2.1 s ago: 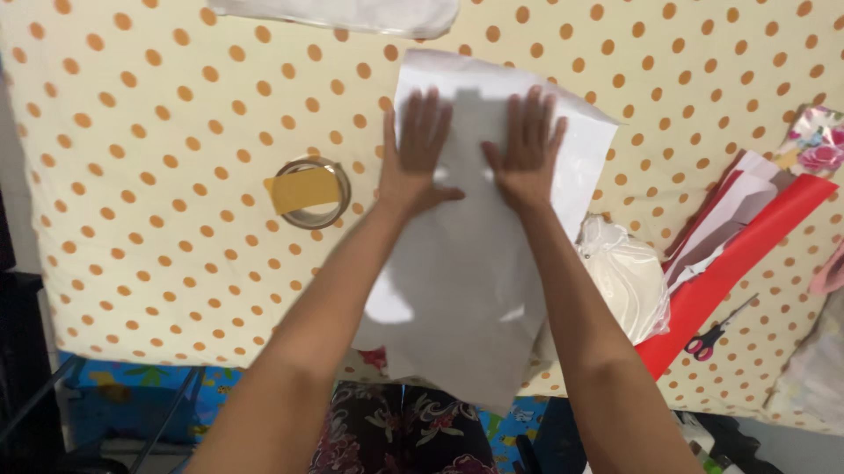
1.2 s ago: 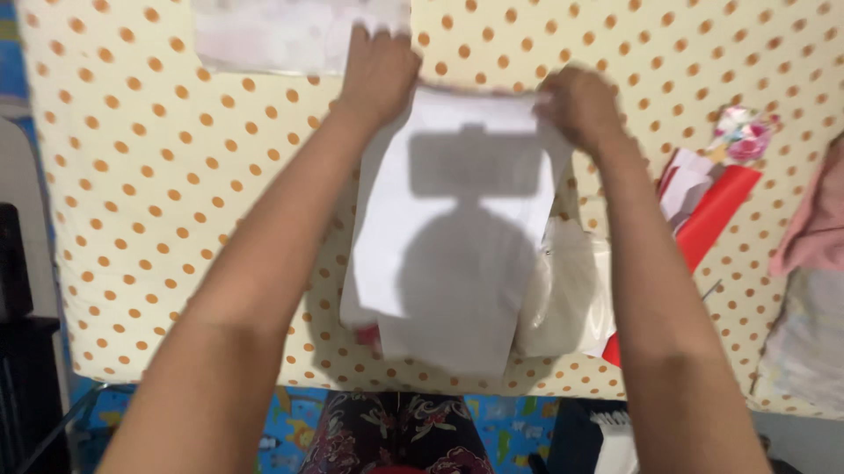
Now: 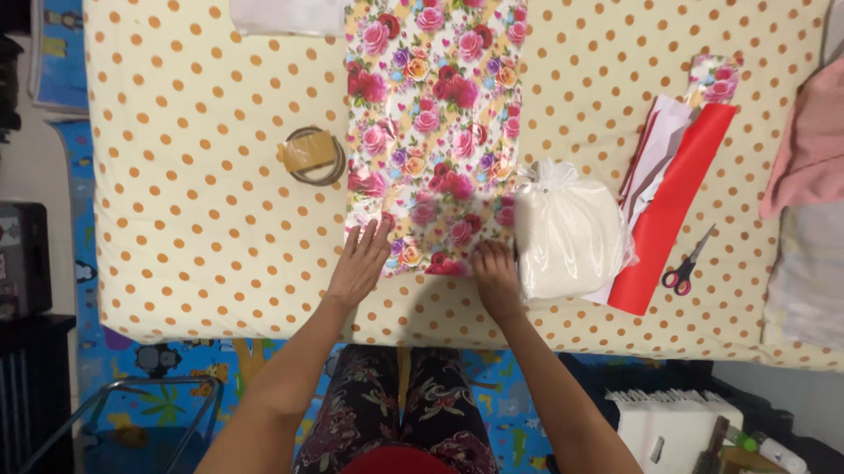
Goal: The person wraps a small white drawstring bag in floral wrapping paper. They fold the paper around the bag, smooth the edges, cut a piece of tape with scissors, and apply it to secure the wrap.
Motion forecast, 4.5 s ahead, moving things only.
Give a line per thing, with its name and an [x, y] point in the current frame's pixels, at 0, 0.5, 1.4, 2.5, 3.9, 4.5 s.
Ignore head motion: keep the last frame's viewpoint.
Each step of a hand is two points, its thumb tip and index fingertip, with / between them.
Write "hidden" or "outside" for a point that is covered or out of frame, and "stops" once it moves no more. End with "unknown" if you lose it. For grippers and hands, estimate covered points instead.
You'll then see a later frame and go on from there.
floral wrapping paper sheet: [433, 125] [435, 142] [428, 162] stops
translucent white plastic sheet: [285, 16] [285, 16] [285, 16] outside outside outside
left hand: [372, 265]/[384, 237] [360, 290]/[382, 253] [411, 298]/[404, 244] [313, 21]/[295, 10] [410, 73]/[388, 19] [417, 74]/outside
right hand: [480, 269]/[478, 253] [491, 290]/[478, 264] [427, 245]/[445, 205] [414, 122]/[438, 81] [414, 119]/[434, 86] [417, 51]/[439, 6]

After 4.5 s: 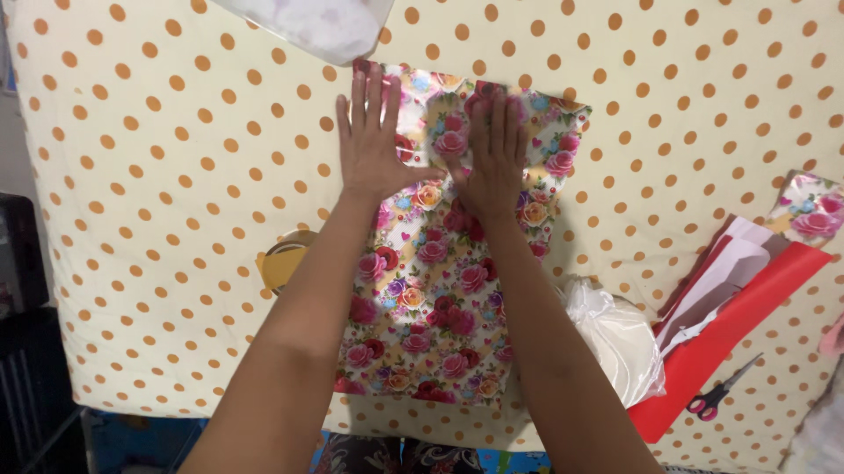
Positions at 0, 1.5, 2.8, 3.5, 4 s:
left hand: [446, 179]/[393, 78] [398, 262]/[381, 223] [408, 380]/[401, 345] [393, 395]/[381, 355] [400, 409]/[390, 362]
right hand: [450, 146]/[484, 101] [506, 249]/[542, 229] [409, 374]/[426, 348] [435, 386]/[456, 362] [441, 379]/[467, 354]

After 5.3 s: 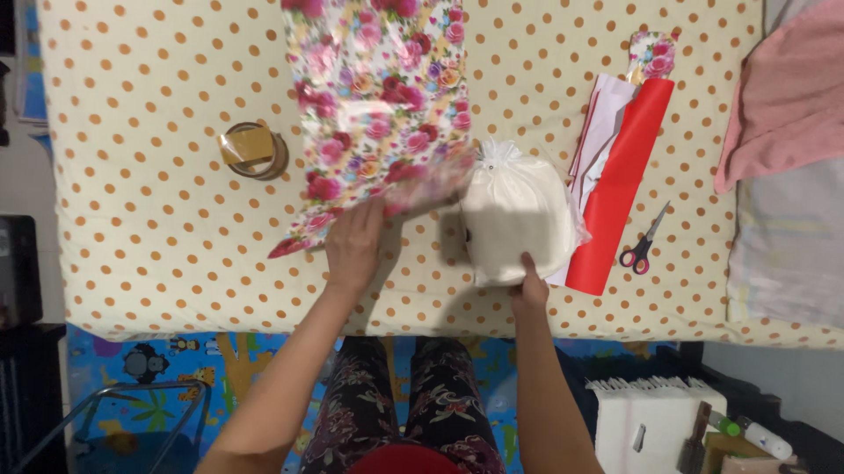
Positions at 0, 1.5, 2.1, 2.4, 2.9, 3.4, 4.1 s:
floral wrapping paper sheet: [380, 112] [419, 149] [430, 151] stops
white drawstring bag: [520, 217] [465, 204] [417, 211] [430, 203] [432, 177] [428, 173] [420, 183]
left hand: [370, 229]/[378, 199] [372, 274]/[369, 275] [362, 236]/[364, 242] [381, 231]/[363, 225] [390, 208]/[371, 202] [389, 206]/[340, 184] [401, 201]/[368, 179]
right hand: [525, 255]/[525, 257] [503, 234]/[505, 218] [457, 237]/[458, 223] [468, 231]/[472, 216] [473, 204]/[480, 193] [466, 198]/[480, 200] [452, 240]/[450, 247]

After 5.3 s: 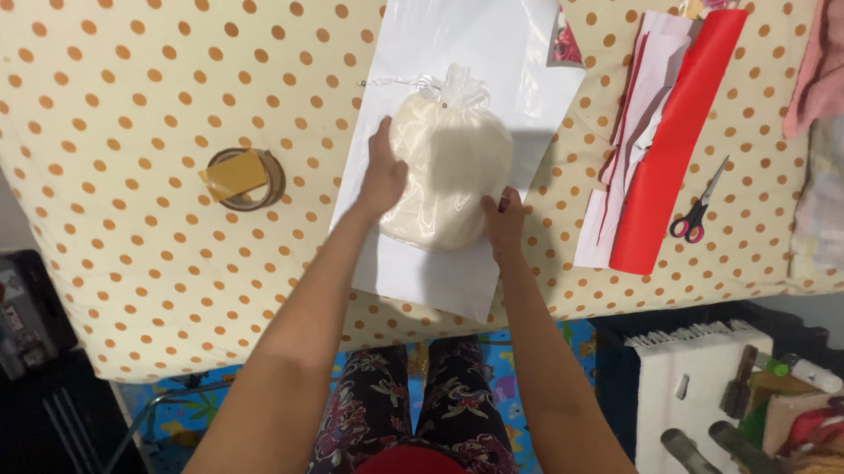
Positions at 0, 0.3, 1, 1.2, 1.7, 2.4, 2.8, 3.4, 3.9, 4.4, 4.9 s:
floral wrapping paper sheet: [451, 142] [451, 142] [451, 142] [451, 142] [442, 147] [434, 141] [427, 143] [428, 143] [431, 141] stops
left hand: [399, 165]/[387, 117] [453, 202]/[423, 131] [468, 219]/[433, 132] [468, 218]/[432, 131] [462, 219]/[428, 132] [463, 217]/[426, 129] [463, 219]/[428, 131] [462, 217]/[432, 129] [457, 205]/[430, 134] [462, 197]/[438, 125] [462, 193]/[434, 122]
right hand: [485, 201]/[494, 194] [484, 200]/[497, 194] [481, 204]/[501, 194] [485, 205]/[508, 195] [501, 214]/[513, 212] [482, 213]/[499, 186] [470, 210]/[484, 179] [471, 206]/[484, 174] [462, 213]/[485, 180] [485, 236]/[504, 193] [474, 235]/[488, 197]

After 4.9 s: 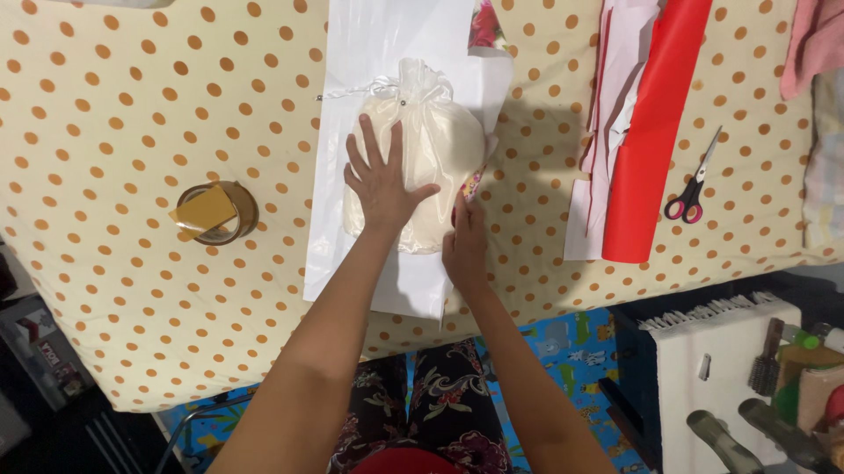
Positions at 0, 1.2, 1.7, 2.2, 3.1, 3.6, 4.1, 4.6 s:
left hand: [436, 192]/[395, 123] [451, 201]/[449, 162] [451, 203]/[446, 160] [450, 200]/[444, 154] [443, 198]/[443, 154] [462, 217]/[435, 151] [442, 215]/[438, 150] [439, 213]/[444, 152]
right hand: [454, 233]/[462, 193] [455, 239]/[447, 222] [494, 157]/[495, 151] [483, 96]/[479, 118] [451, 147]/[479, 111] [433, 138]/[476, 99] [464, 149]/[483, 115] [443, 203]/[456, 168]

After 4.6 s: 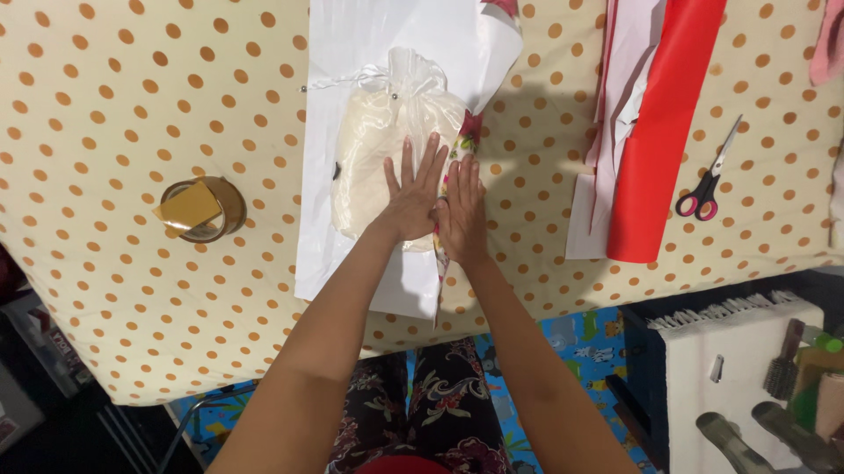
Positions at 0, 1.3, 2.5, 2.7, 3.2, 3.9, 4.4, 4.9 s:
floral wrapping paper sheet: [392, 134] [388, 135] [390, 145] [391, 144] [392, 142] [402, 140] [405, 154] [406, 154]
left hand: [440, 209]/[445, 145] [440, 209]/[455, 154] [435, 212]/[454, 156] [436, 213]/[454, 156] [438, 213]/[455, 157] [439, 218]/[458, 169] [436, 237]/[440, 210] [445, 220]/[451, 181]
right hand: [443, 199]/[457, 162] [431, 232]/[455, 201] [439, 309]/[439, 291] [433, 308]/[436, 295] [439, 303]/[453, 284] [423, 251]/[446, 215] [406, 281]/[417, 249] [526, 191]/[537, 154]

